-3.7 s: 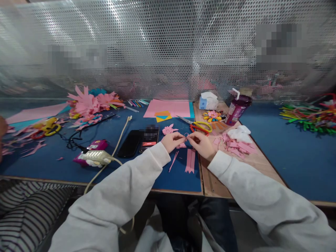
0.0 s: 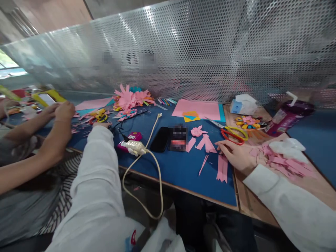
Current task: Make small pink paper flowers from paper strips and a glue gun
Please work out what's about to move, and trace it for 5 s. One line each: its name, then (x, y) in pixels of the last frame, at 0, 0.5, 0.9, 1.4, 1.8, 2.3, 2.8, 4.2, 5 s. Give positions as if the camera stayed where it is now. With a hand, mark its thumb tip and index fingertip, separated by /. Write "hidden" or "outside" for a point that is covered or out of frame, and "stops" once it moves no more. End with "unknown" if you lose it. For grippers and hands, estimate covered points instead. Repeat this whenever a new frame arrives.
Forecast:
thin pink paper strip loop: hidden hidden hidden (171, 45) (205, 36) (241, 146) (212, 121) (226, 147) (227, 148)
yellow hot glue gun: (98, 114) (112, 109) (124, 104) (192, 104) (196, 104) (261, 104) (266, 136) (251, 141) (251, 142)
right hand: (219, 144)/(214, 145) (218, 145)/(215, 147) (216, 127)/(212, 128) (193, 75)/(188, 87) unknown

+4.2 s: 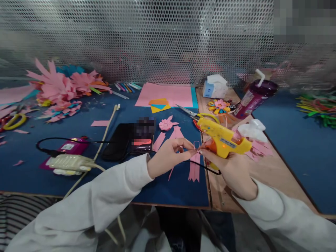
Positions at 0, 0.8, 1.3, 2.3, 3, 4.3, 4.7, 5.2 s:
thin pink paper strip loop: (197, 147) (198, 148) (176, 127) (178, 130) stops
yellow hot glue gun: (223, 137) (223, 138) (225, 152) (222, 154) stops
left hand: (196, 153)/(194, 155) (198, 155)/(198, 156) (178, 132)/(175, 136) (179, 135)/(176, 140) stops
right hand: (202, 150)/(205, 148) (205, 147)/(205, 145) (209, 160)/(209, 161) (207, 161)/(208, 164) (208, 161)/(205, 159) stops

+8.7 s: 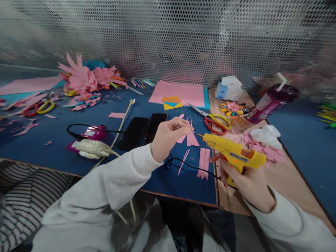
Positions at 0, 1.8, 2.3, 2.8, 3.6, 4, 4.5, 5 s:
thin pink paper strip loop: (191, 124) (131, 73) (191, 126) (207, 155) (205, 154) (206, 157) stops
yellow hot glue gun: (234, 152) hidden (119, 103) stops
left hand: (191, 129)/(189, 133) (136, 81)/(134, 83) (190, 125)/(189, 129) (208, 158)/(204, 160) (202, 151)/(197, 155) (204, 152)/(199, 156) (203, 154)/(198, 157) (203, 155)/(200, 159)

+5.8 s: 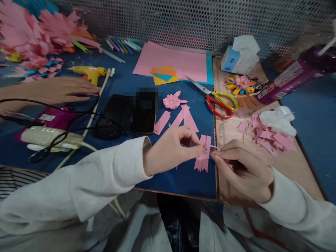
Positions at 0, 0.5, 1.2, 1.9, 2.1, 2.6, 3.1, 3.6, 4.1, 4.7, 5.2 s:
right hand: (215, 156)/(215, 161) (214, 159)/(213, 163) (214, 155)/(215, 160) (213, 153)/(212, 157) (213, 153)/(213, 157) (215, 152)/(214, 153) (214, 152)/(215, 154) (213, 154)/(215, 158) (213, 155)/(213, 158) (214, 154)/(214, 156) (216, 152)/(216, 156)

